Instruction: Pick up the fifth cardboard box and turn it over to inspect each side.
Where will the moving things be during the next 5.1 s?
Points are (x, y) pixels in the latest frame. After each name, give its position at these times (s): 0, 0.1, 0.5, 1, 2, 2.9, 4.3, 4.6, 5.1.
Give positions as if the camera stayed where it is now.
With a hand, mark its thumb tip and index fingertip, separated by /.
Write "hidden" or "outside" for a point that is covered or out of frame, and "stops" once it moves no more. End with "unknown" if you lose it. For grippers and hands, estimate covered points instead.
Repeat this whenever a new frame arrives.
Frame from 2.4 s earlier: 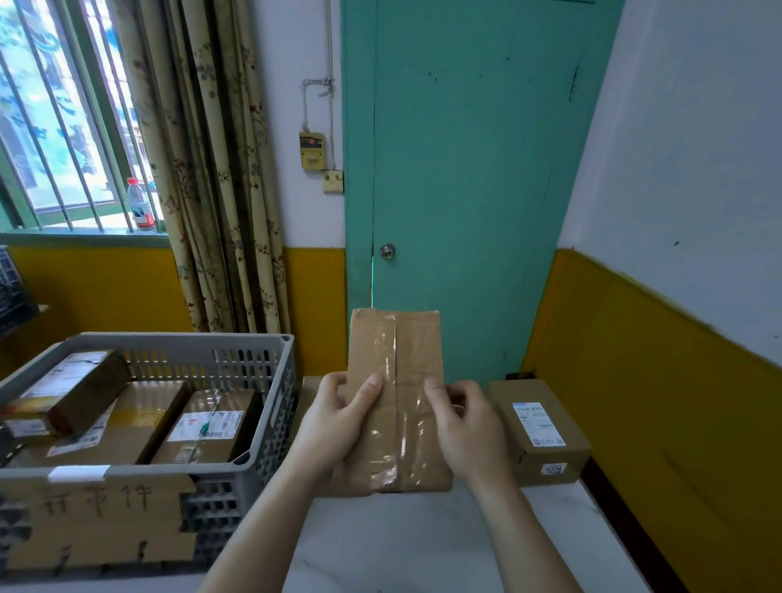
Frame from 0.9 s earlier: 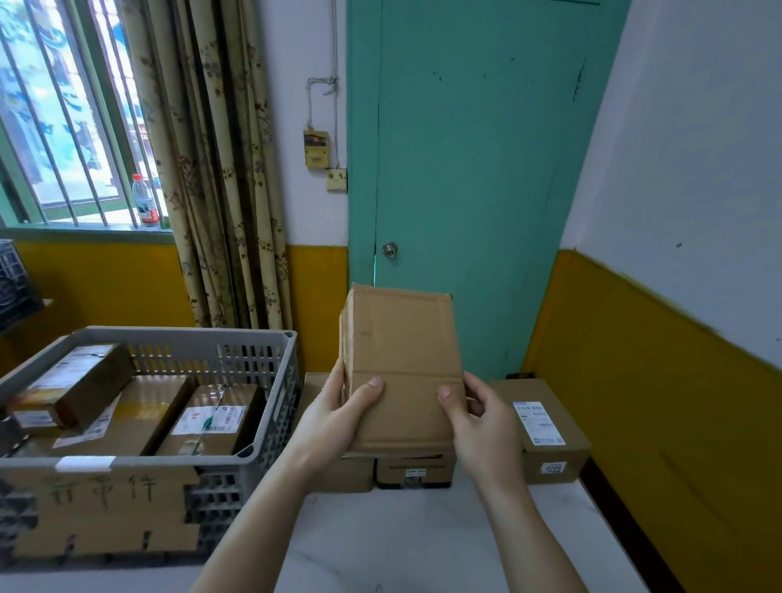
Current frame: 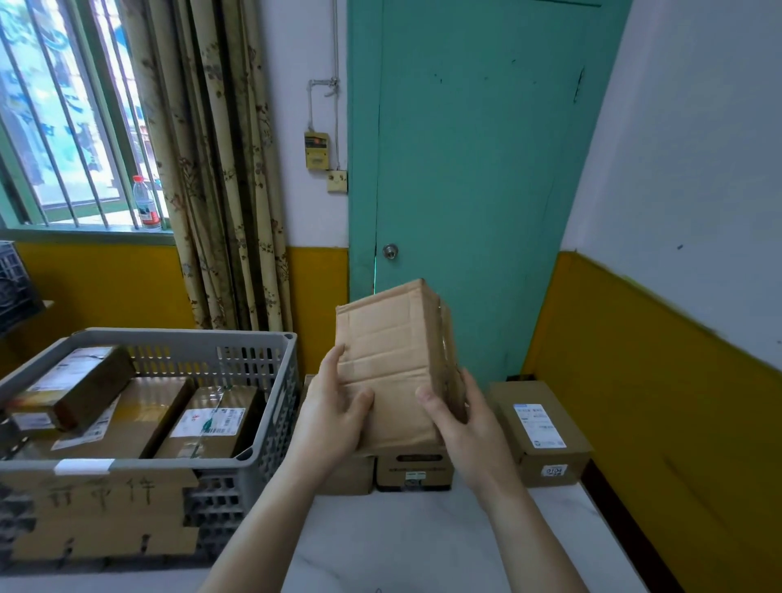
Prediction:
plain taped cardboard box with white label: (395, 367) (394, 366) (404, 375) (408, 371) (410, 400) (404, 423) (457, 419) (519, 440) (616, 485)
left hand: (369, 385)/(347, 344) (381, 380)/(360, 347) (387, 375)/(355, 360) (385, 385)/(374, 371) (386, 378)/(371, 378) (385, 380)/(367, 380) (419, 401)/(407, 399) (484, 436)/(481, 418) (570, 478)/(559, 475)
right hand: (425, 384)/(441, 354) (419, 386)/(441, 355) (433, 383)/(462, 354) (430, 402)/(445, 366) (443, 379)/(449, 396) (458, 377)/(428, 393) (508, 403)/(489, 389) (572, 423)/(546, 423) (651, 463)/(632, 488)

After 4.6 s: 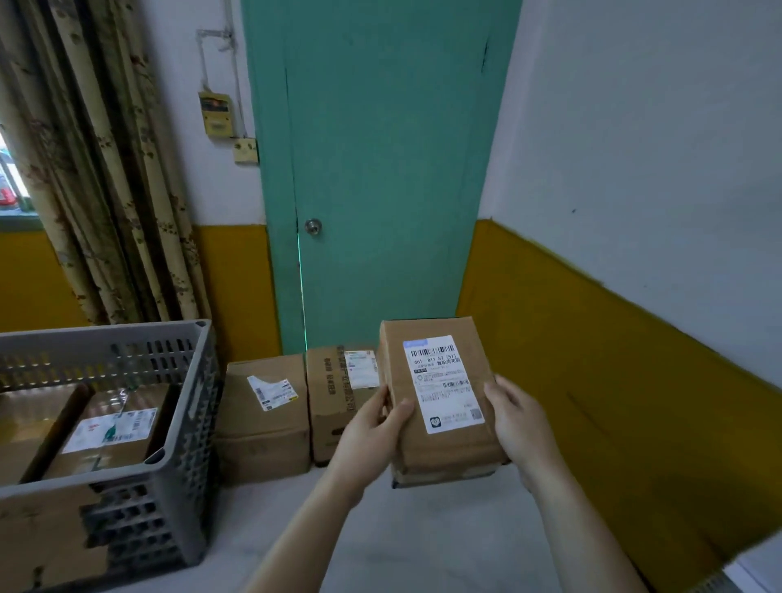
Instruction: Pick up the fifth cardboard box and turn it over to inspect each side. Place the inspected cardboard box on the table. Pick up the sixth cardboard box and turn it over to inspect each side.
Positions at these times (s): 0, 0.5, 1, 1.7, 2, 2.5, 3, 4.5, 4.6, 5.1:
plain taped cardboard box with white label: (440, 396) (526, 422) (532, 452) (508, 455) (510, 453) (498, 456) stops
cardboard box with black stripe and Chinese print: (342, 401) (342, 401) (342, 401) (342, 401) (342, 401) (342, 401) (342, 401) (391, 365) (401, 364) (412, 368)
left hand: (410, 397)/(407, 381) (490, 423)/(481, 422) (504, 455)/(493, 450) (494, 453)/(477, 451) (490, 445)/(462, 450) (413, 419)/(414, 421) (342, 381)/(325, 388) (379, 362)/(346, 351) (387, 360)/(350, 348) (396, 375)/(363, 356)
right hand: (486, 374)/(464, 377) (553, 399)/(539, 423) (553, 429)/(544, 447) (528, 438)/(519, 454) (532, 431)/(524, 451) (488, 389)/(477, 405) (408, 377)/(412, 377) (426, 359)/(428, 361) (437, 360)/(442, 362) (470, 365)/(460, 363)

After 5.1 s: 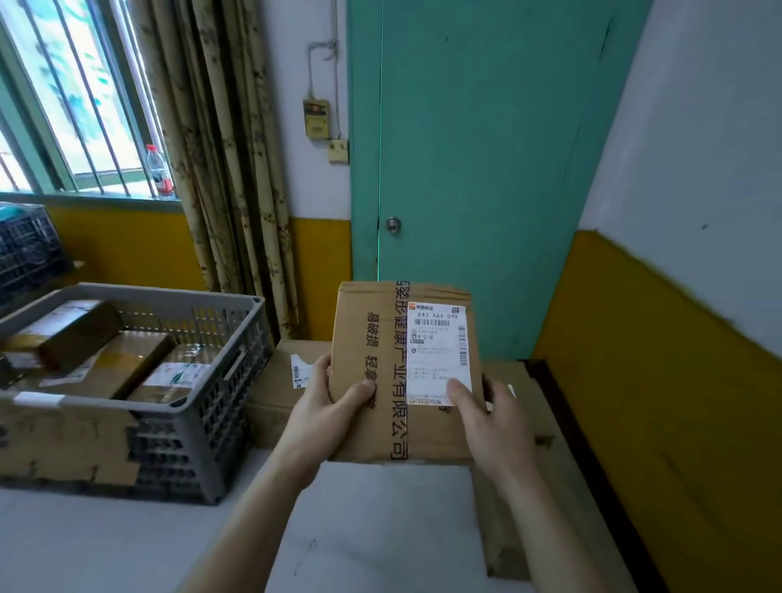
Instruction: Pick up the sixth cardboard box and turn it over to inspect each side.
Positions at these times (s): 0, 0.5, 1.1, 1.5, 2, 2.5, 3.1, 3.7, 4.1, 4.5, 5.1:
cardboard box with black stripe and Chinese print: (403, 372) (364, 366) (351, 363) (371, 363) (378, 358) (376, 348) (391, 337) (385, 329) (386, 335) (382, 348) (384, 329)
left hand: (369, 374)/(348, 349) (326, 337)/(311, 327) (312, 327)/(315, 309) (338, 321)/(319, 319) (344, 319)/(337, 281) (330, 302)/(325, 311) (341, 323)/(332, 289) (346, 299)/(329, 299) (353, 301)/(338, 266) (328, 282)/(330, 308) (350, 314)/(328, 292)
right hand: (450, 380)/(453, 377) (406, 349)/(415, 369) (402, 326)/(402, 353) (428, 317)/(432, 362) (427, 321)/(432, 346) (439, 312)/(444, 348) (440, 329)/(438, 326) (427, 306)/(432, 322) (434, 306)/(441, 305) (445, 301)/(437, 329) (427, 322)/(426, 314)

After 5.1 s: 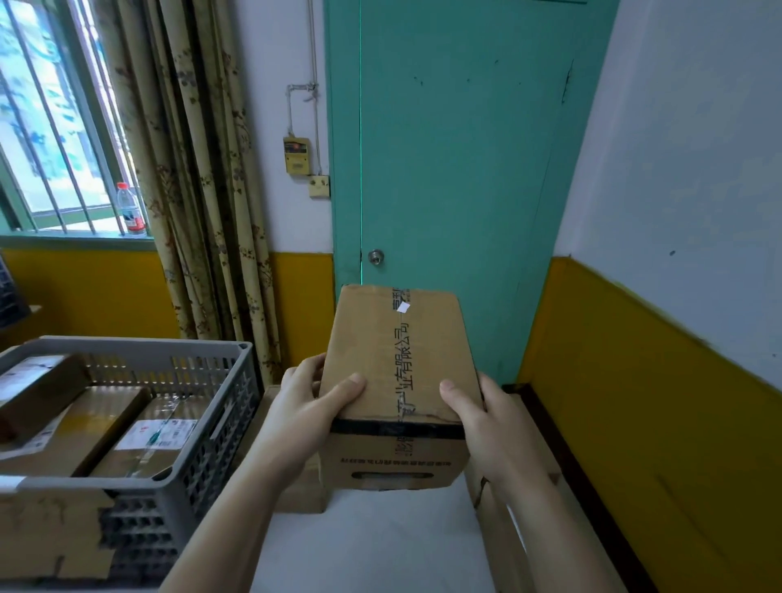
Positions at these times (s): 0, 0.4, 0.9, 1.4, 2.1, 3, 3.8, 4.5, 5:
cardboard box with black stripe and Chinese print: (398, 386) (406, 377) (404, 404) (406, 404) (405, 387) (404, 405) (408, 369) (399, 377) (399, 373)
left hand: (362, 372)/(333, 346) (368, 357)/(334, 347) (374, 370)/(338, 363) (371, 366)/(350, 350) (360, 356)/(346, 344) (372, 383)/(339, 352) (373, 378)/(341, 341) (357, 353)/(330, 356) (336, 355)/(344, 364)
right hand: (444, 377)/(441, 368) (445, 369)/(447, 364) (442, 378)/(471, 371) (453, 375)/(457, 370) (461, 360)/(456, 356) (445, 379)/(467, 368) (454, 373)/(456, 360) (461, 360)/(464, 386) (468, 358)/(467, 348)

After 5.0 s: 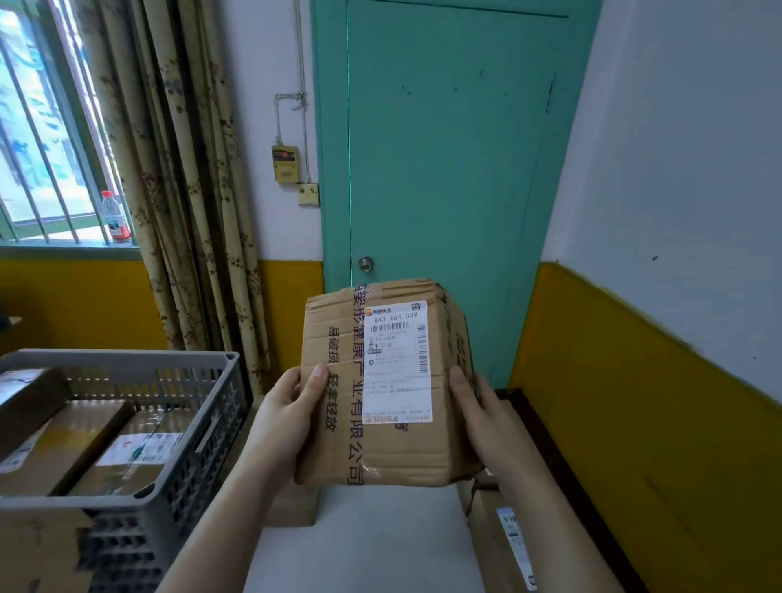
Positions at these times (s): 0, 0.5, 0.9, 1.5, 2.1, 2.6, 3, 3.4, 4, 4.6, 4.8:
cardboard box with black stripe and Chinese print: (386, 383) (399, 388) (404, 390) (391, 378) (388, 394) (385, 419) (386, 437) (388, 456) (387, 439) (401, 445) (399, 441)
left hand: (322, 365)/(331, 374) (354, 361)/(321, 338) (376, 358)/(348, 339) (363, 391)/(343, 337) (352, 387)/(332, 362) (336, 368)/(324, 383) (336, 353)/(338, 354) (343, 366)/(338, 381) (337, 375)/(334, 375) (332, 372)/(301, 369) (340, 368)/(310, 360)
right hand: (454, 366)/(454, 356) (458, 375)/(474, 372) (458, 380)/(475, 349) (431, 434)/(454, 359) (436, 393)/(442, 371) (443, 383)/(444, 416) (440, 385)/(438, 399) (454, 374)/(493, 440) (464, 380)/(469, 364) (449, 397)/(473, 367) (451, 397)/(482, 366)

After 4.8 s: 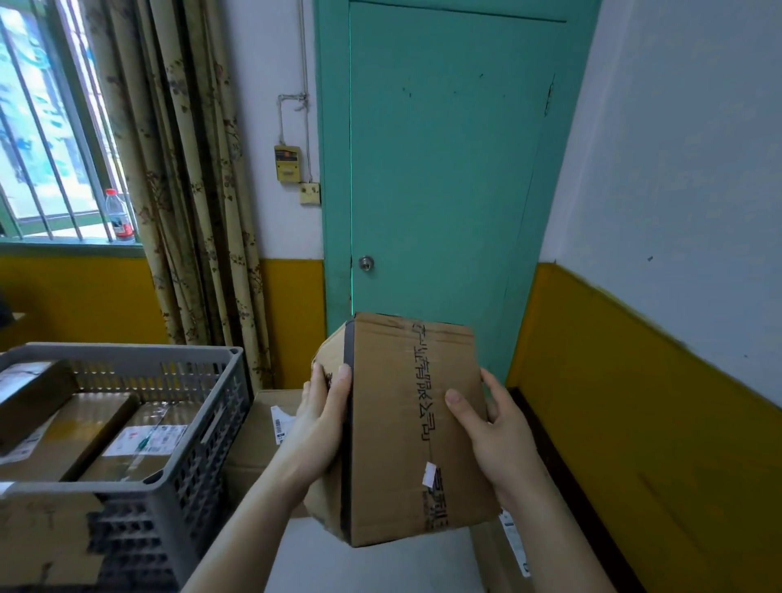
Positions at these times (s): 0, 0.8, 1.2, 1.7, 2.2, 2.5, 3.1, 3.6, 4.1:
cardboard box with black stripe and Chinese print: (400, 428) (387, 391) (394, 389) (408, 388) (402, 373) (399, 372) (398, 395) (390, 418) (380, 440)
left hand: (345, 357)/(314, 352) (321, 359)/(322, 349) (334, 365)/(311, 336) (357, 363)/(349, 340) (384, 401)/(335, 327) (376, 391)/(342, 336) (363, 374)/(339, 363) (353, 364)/(332, 380) (340, 347)/(323, 388)
right hand: (449, 386)/(479, 358) (472, 368)/(472, 365) (468, 367)/(475, 376) (459, 374)/(486, 359) (445, 422)/(457, 358) (443, 397)/(458, 347) (446, 384)/(446, 369) (447, 370)/(455, 403) (450, 357)/(457, 419)

